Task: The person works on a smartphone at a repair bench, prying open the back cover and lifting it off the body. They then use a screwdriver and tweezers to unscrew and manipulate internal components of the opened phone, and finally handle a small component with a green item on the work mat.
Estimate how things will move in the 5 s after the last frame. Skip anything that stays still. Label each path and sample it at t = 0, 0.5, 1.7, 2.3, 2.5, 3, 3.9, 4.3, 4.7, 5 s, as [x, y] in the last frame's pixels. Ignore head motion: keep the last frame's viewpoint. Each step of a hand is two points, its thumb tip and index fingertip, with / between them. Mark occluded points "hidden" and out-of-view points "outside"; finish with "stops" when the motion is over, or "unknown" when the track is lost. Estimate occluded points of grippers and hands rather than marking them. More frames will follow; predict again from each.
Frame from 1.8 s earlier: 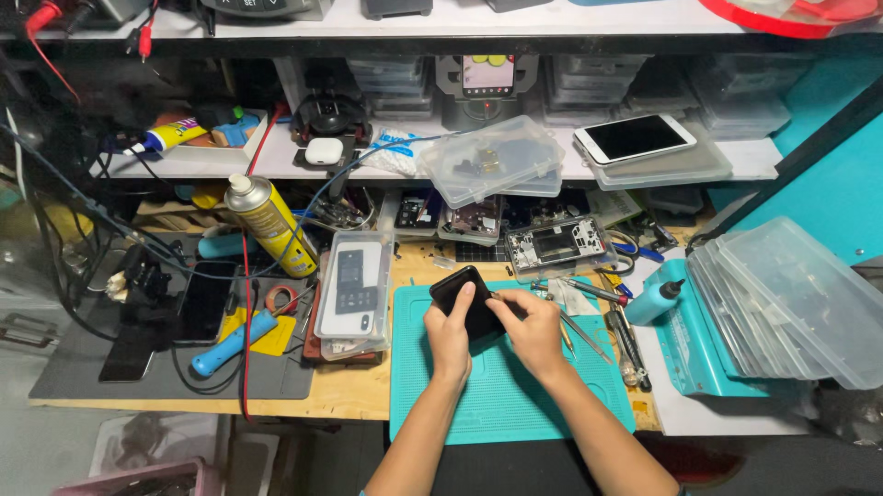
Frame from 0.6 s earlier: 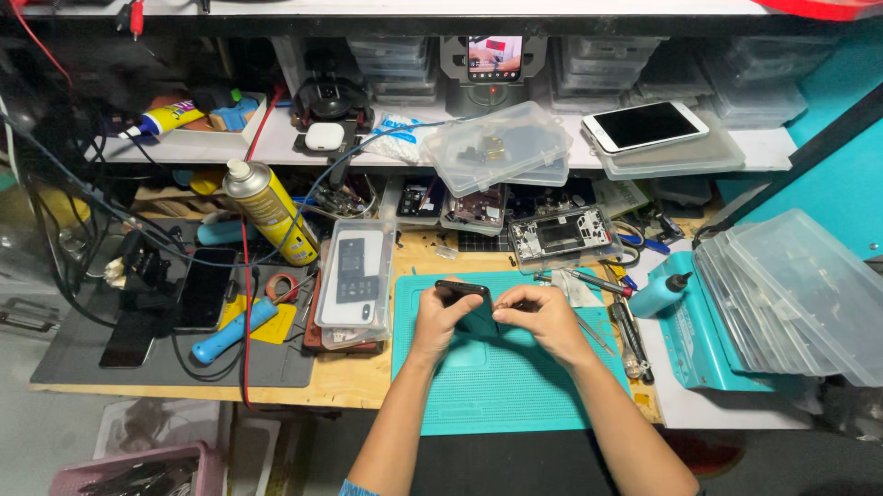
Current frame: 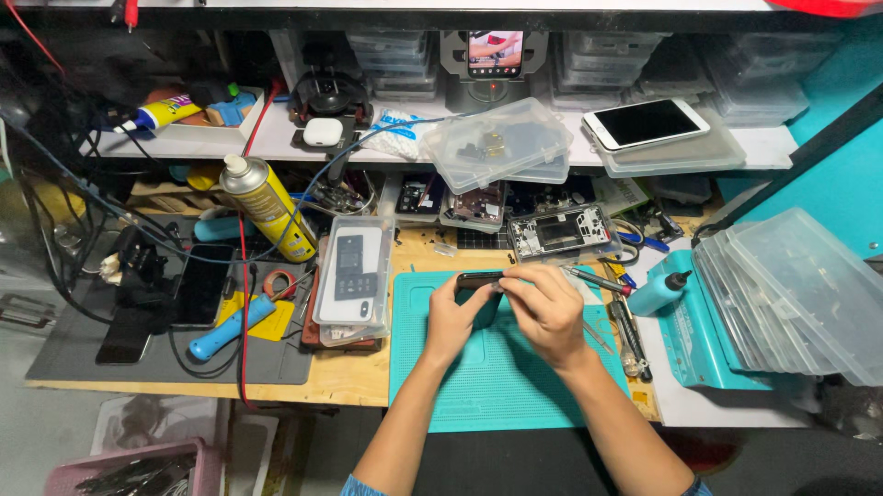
black smartphone: [479, 292] [482, 287] [486, 287] [490, 294] [493, 295] [490, 293] [513, 295] [494, 291] [463, 296] [472, 295]
thin metal pry blade: [497, 287] [496, 286] [500, 287] [501, 278] [505, 278] [527, 272] hidden hidden [521, 292] [521, 292]
left hand: [491, 288]/[488, 279] [498, 290]/[491, 288] [502, 295]/[493, 288] [511, 310]/[475, 267] [512, 311]/[476, 266] [507, 307]/[471, 267] [501, 322]/[505, 254] [492, 320]/[468, 263] [464, 302]/[463, 278] [477, 302]/[479, 286]
right hand: [509, 291]/[509, 282] [507, 287]/[505, 279] [507, 290]/[507, 283] [506, 288]/[507, 279] [508, 288]/[507, 280] [527, 280]/[527, 275] [529, 267]/[509, 270] [534, 276]/[505, 278] [495, 311]/[491, 295] [489, 335]/[491, 299]

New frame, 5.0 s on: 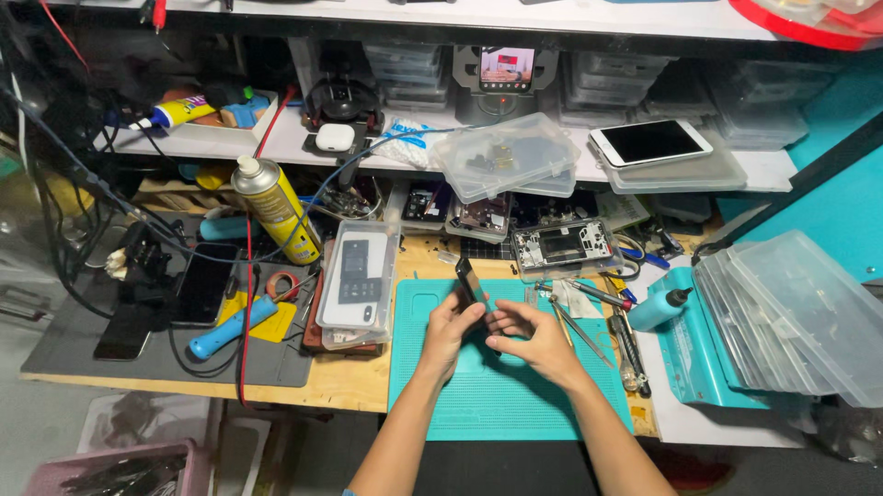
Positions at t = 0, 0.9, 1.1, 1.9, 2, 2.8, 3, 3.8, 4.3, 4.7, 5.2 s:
black smartphone: [475, 298] [481, 305] [484, 307] [489, 308] [486, 306] [467, 299] [463, 297] [466, 294] [474, 298] [474, 294] [476, 290]
left hand: [481, 306]/[482, 289] [484, 299]/[489, 293] [489, 304]/[492, 284] [499, 308]/[485, 279] [496, 304]/[483, 281] [464, 285]/[470, 286] [452, 282]/[469, 282] [465, 294]/[476, 285] [463, 293]/[474, 282] [448, 287]/[467, 277] [442, 286]/[467, 281]
right hand: [493, 342]/[495, 303] [506, 336]/[499, 303] [504, 320]/[503, 288] [502, 322]/[514, 320] [501, 334]/[517, 331] [500, 347]/[516, 345] [497, 342]/[511, 341] [482, 341]/[488, 315] [503, 325]/[497, 307] [520, 312]/[506, 299] [527, 310]/[509, 298]

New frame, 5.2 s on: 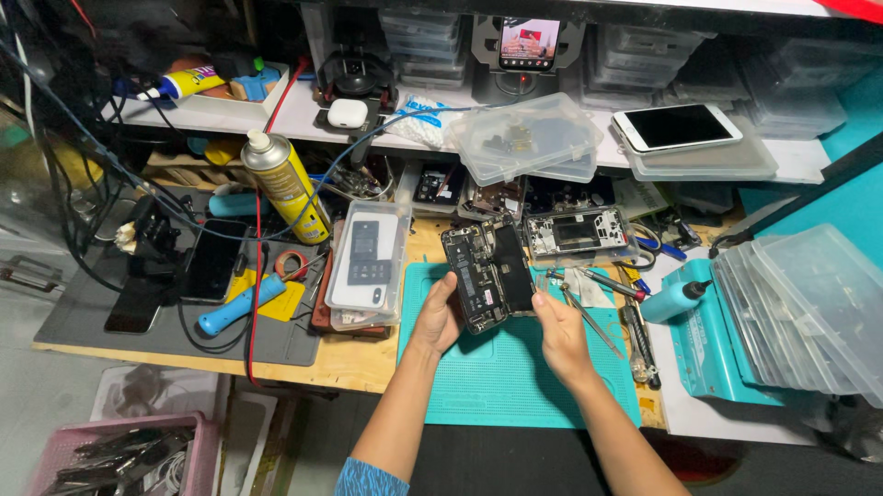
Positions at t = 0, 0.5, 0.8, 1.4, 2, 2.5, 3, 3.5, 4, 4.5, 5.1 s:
black smartphone: [487, 274] [488, 278] [487, 278] [469, 270] [470, 275] [489, 281] [494, 285] [498, 292] [492, 289] stops
left hand: [453, 268]/[479, 264] [457, 274]/[479, 265] [453, 275]/[476, 265] [425, 260]/[468, 253] [425, 262]/[467, 255] [446, 269]/[485, 272] [453, 270]/[493, 275] [469, 276]/[501, 289] [461, 272]/[501, 274] [458, 275]/[501, 274] [448, 266]/[495, 265]
right hand: [538, 298]/[521, 285] [539, 299]/[531, 280] [541, 295]/[527, 279] [518, 297]/[509, 276] [533, 297]/[536, 289] [499, 337]/[519, 340] [501, 340]/[518, 343] [504, 328]/[525, 328] [505, 286]/[507, 270] [498, 286]/[499, 270] [506, 278]/[506, 259]

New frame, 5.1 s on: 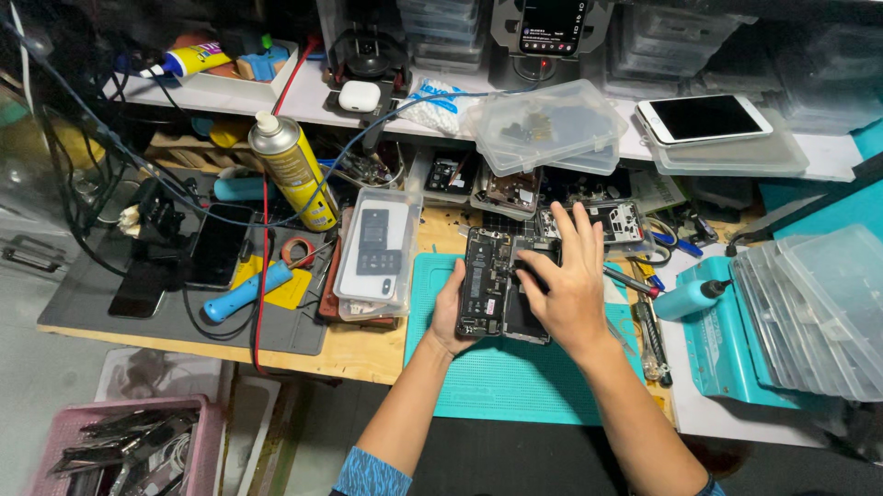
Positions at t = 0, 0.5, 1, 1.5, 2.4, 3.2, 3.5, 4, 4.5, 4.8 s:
black smartphone: [502, 285] [501, 285] [496, 277] [495, 273] [500, 284] [500, 287] [504, 289] [484, 278] stops
metal tweezers: hidden hidden hidden hidden hidden hidden hidden [562, 321] [552, 304] [604, 280]
left hand: [459, 260]/[507, 261] [463, 262]/[508, 267] [450, 254]/[498, 254] [444, 250]/[492, 244] [463, 261]/[507, 262] [465, 266]/[509, 269] [461, 269]/[502, 273] [441, 260]/[480, 260] stops
right hand: [519, 275]/[520, 255] [504, 282]/[518, 273] [512, 284]/[515, 271] [525, 283]/[526, 273] [510, 280]/[517, 270] [502, 285]/[512, 277] [546, 268]/[550, 254] [566, 312]/[573, 305] [562, 322]/[565, 313] [597, 285]/[603, 278]

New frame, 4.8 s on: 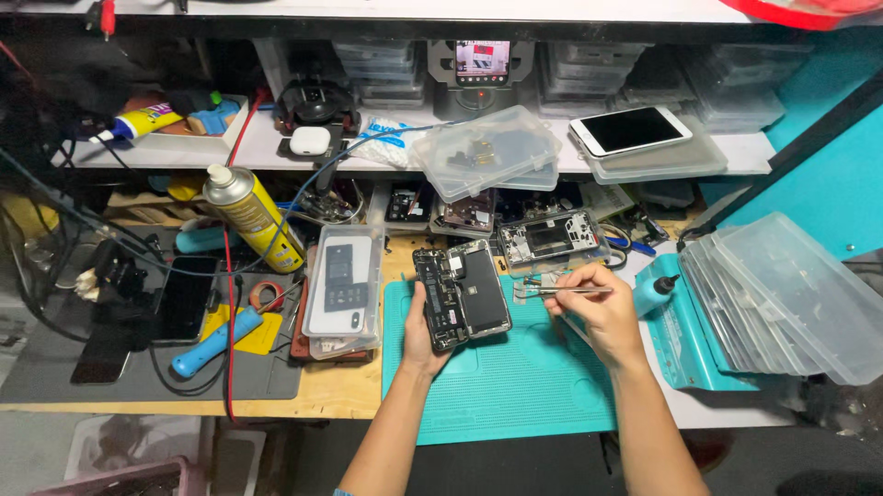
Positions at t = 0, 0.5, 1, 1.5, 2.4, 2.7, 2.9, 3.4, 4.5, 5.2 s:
black smartphone: [461, 293] [462, 287] [464, 292] [466, 292] [465, 292] [465, 292] [465, 291] [459, 291] [465, 295] [471, 313]
metal tweezers: [568, 289] [453, 331] [477, 311] [471, 314] [469, 312] [467, 310] [467, 309] [474, 291] [477, 293] [496, 288]
left hand: [419, 283]/[453, 278] [426, 280]/[461, 283] [427, 280]/[463, 283] [429, 283]/[463, 284] [431, 284]/[467, 285] [431, 284]/[465, 282] [431, 283]/[466, 283] [415, 282]/[462, 278] [429, 292]/[468, 284] [430, 284]/[477, 285]
right hand: [563, 294]/[567, 287] [461, 337]/[464, 329] [481, 321]/[485, 311] [474, 323]/[479, 316] [470, 320]/[477, 317] [471, 319]/[478, 316] [469, 319]/[476, 315] [479, 307]/[484, 298] [487, 305]/[486, 296] [503, 299]/[497, 286]

